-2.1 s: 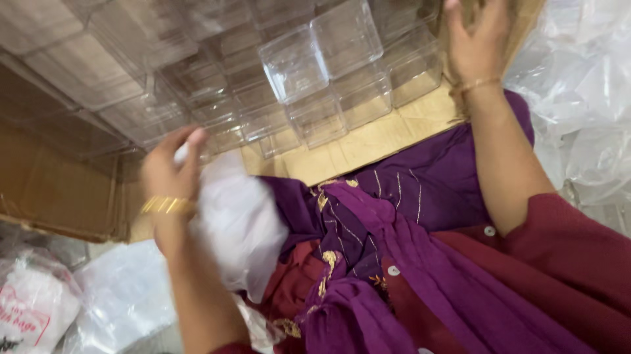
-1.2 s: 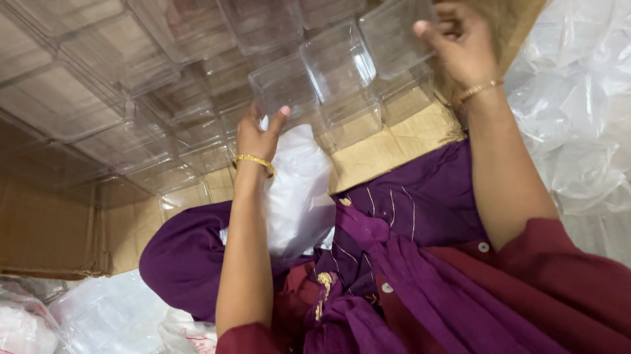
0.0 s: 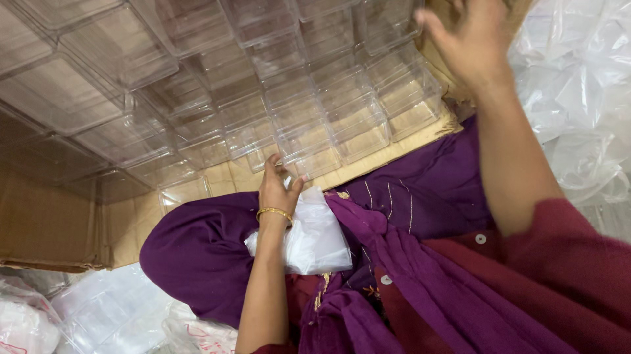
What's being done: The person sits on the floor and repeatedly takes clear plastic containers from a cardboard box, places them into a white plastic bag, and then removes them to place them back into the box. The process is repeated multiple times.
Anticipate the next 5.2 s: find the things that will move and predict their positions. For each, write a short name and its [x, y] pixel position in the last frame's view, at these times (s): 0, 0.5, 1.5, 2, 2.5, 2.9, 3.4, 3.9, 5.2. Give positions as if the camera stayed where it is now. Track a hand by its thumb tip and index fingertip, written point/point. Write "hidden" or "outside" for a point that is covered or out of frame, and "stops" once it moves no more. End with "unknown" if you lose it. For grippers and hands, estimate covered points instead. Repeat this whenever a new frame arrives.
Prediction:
bunch of white plastic bags: [310, 236] [312, 243] [312, 244] [348, 238] [362, 240] [364, 223] [360, 223] [356, 226] [356, 230]
clear plastic container: [409, 106] [409, 106] [409, 106] [409, 106] [409, 106] [409, 106] [421, 131] [409, 143] [396, 171]
clear plastic container: [310, 153] [320, 168] stops
thin clear plastic bag: hidden hidden hidden hidden [369, 207] [412, 175] [432, 186] [433, 195] [422, 205]
left hand: [304, 179]/[276, 155] [294, 184]/[273, 164] [246, 196]/[264, 191] [331, 190]/[331, 177] [351, 182]/[353, 187] [376, 148]/[365, 151] [385, 146]/[389, 123] [374, 165]/[376, 123] [360, 163]/[357, 153]

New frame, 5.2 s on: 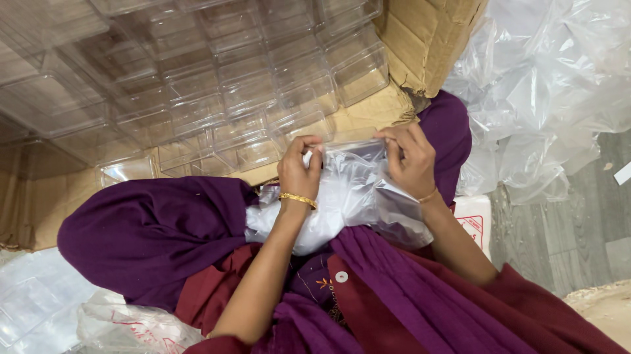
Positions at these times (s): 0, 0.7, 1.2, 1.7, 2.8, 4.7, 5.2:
bunch of white plastic bags: [311, 214] [305, 222] [327, 210] [327, 212] [301, 221] [324, 203] [318, 211]
clear plastic container: [353, 157] [342, 171] [492, 90] hidden hidden hidden hidden
thin clear plastic bag: [375, 192] [360, 198] [480, 71] hidden hidden hidden hidden
left hand: [318, 148]/[316, 138] [314, 161]/[310, 155] [326, 153]/[326, 136] [325, 155]/[333, 149] [286, 156]/[286, 167] [311, 147]/[325, 149] [321, 156]/[318, 163]
right hand: [391, 139]/[380, 133] [371, 139]/[366, 141] [545, 87]/[515, 71] [362, 158]/[361, 139] [375, 147]/[369, 161] [383, 141]/[395, 112] [348, 161]/[348, 158]

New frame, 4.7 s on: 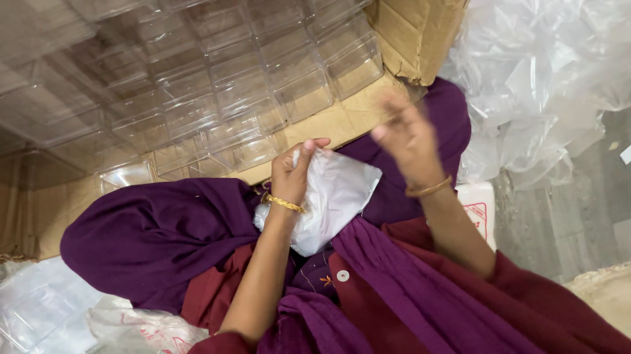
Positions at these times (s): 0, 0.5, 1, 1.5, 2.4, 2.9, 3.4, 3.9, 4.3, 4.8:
bunch of white plastic bags: [327, 200] [322, 208] [299, 222] [301, 212] [328, 206] [325, 200] [311, 226] [280, 211] [312, 218] [316, 214]
clear plastic container: [246, 148] [246, 148] [246, 148] [286, 148] [476, 71] hidden hidden hidden hidden hidden
clear plastic container: [182, 152] [182, 152] [182, 152] [182, 152] [182, 152] [182, 152] [182, 152] [194, 151] [316, 156] [324, 148]
thin clear plastic bag: hidden [336, 186] [316, 190] [314, 196] [464, 50] hidden hidden hidden hidden hidden
thin clear plastic bag: hidden hidden hidden hidden hidden hidden [316, 197] [249, 179] [285, 109] [328, 91]
left hand: [311, 144]/[326, 144] [322, 152]/[319, 159] [263, 165]/[262, 176] [251, 156]/[248, 145] [320, 149]/[320, 135] [314, 146]/[320, 135] [277, 164]/[289, 174] [186, 169]/[168, 167] [286, 158]/[285, 149] [293, 157]/[291, 147]
right hand: [385, 134]/[395, 103] [350, 156]/[349, 153] [355, 153]/[351, 165] [319, 131]/[307, 118] [541, 68]/[508, 46] [365, 125]/[363, 101] [322, 157]/[325, 179] [232, 137]/[214, 121] [350, 133]/[342, 126] [358, 140]/[356, 128]

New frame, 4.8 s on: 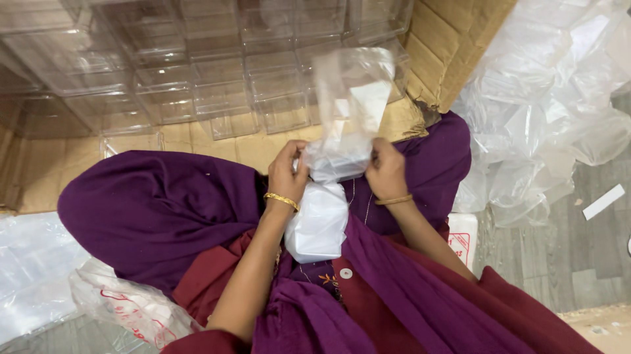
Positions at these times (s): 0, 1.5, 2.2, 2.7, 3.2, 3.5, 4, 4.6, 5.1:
bunch of white plastic bags: [317, 221] [342, 285] [321, 214] [319, 228] [308, 202] [306, 211] [308, 222] [328, 209] [335, 202]
clear plastic container: hidden [331, 97] [331, 97] [331, 97] [331, 90] [340, 126] [333, 174] [488, 115] hidden
thin clear plastic bag: hidden hidden hidden [341, 187] [330, 136] [333, 160] [326, 193] [476, 90] hidden
left hand: [305, 163]/[306, 153] outside/[448, 346] [309, 128]/[320, 125] [331, 147]/[334, 157] [302, 110]/[303, 87] [307, 120]/[310, 101] [304, 158]/[313, 150] [333, 145]/[338, 134] [331, 134]/[348, 140]
right hand: [369, 158]/[369, 147] [575, 62]/[600, 47] [344, 162]/[342, 157] [369, 142]/[363, 145] [366, 91]/[357, 65] [381, 128]/[370, 104] [365, 154]/[361, 152] [533, 126]/[513, 105] [385, 143]/[390, 123]

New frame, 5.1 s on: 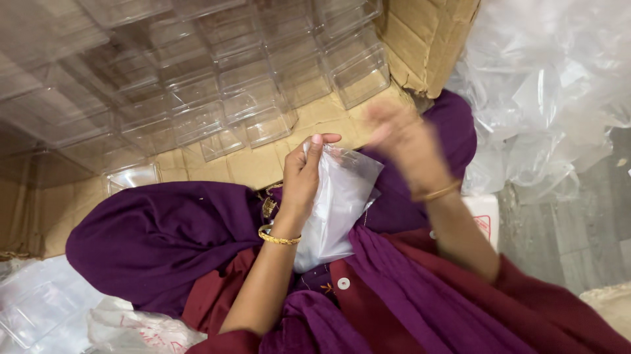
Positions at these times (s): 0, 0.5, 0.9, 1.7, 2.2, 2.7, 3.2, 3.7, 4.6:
bunch of white plastic bags: [333, 206] [326, 224] [324, 203] [321, 214] [321, 222] [328, 214] [325, 209] [326, 200] [315, 212]
clear plastic container: [362, 77] [362, 77] [362, 77] [336, 168] [386, 188] hidden hidden hidden hidden
thin clear plastic bag: hidden [344, 187] [353, 142] [369, 197] [378, 209] hidden hidden hidden hidden
left hand: [319, 137]/[339, 139] [333, 147]/[337, 159] [338, 100]/[331, 106] [305, 152]/[307, 150] [349, 140]/[350, 135] [326, 149]/[330, 138] [309, 153]/[317, 137] [293, 143]/[312, 140] [277, 148]/[284, 158]
right hand: [379, 136]/[382, 114] [362, 147]/[353, 149] [409, 74]/[403, 72] [367, 146]/[360, 141] [419, 145]/[388, 149] [483, 17]/outside outside [350, 154]/[347, 136] [352, 140]/[351, 156]

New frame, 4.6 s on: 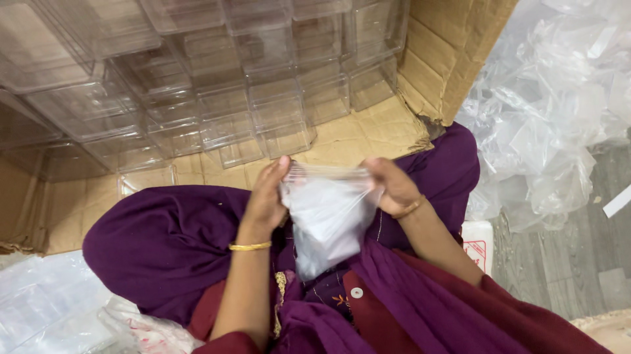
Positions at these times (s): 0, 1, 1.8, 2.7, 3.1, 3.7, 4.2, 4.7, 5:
bunch of white plastic bags: [323, 228] [332, 230] [341, 229] [333, 236] [283, 236] [316, 240] [324, 247] [332, 230] [335, 225]
clear plastic container: [286, 138] [332, 181] [533, 107] hidden hidden hidden hidden hidden hidden
clear plastic container: [240, 151] [240, 151] [240, 151] [240, 151] [240, 151] [338, 178] [360, 204] [556, 116] hidden
thin clear plastic bag: [332, 202] [341, 204] [535, 110] hidden hidden hidden hidden hidden hidden
thin clear plastic bag: hidden hidden hidden [344, 207] [274, 181] [336, 227] [358, 227] [560, 96] hidden
left hand: [292, 163]/[297, 173] [299, 174]/[302, 165] [333, 163]/[341, 156] [330, 177]/[335, 187] [236, 160]/[230, 163] [304, 166]/[309, 163] [333, 165]/[334, 164] [332, 167]/[340, 162] [322, 153]/[340, 164]
right hand: [364, 161]/[361, 176] [356, 164]/[353, 158] [557, 138]/[555, 132] [358, 167]/[349, 172] [298, 127]/[292, 126] [366, 158]/[363, 153] [370, 185]/[346, 192] [575, 139]/[579, 123] [378, 180]/[382, 158]

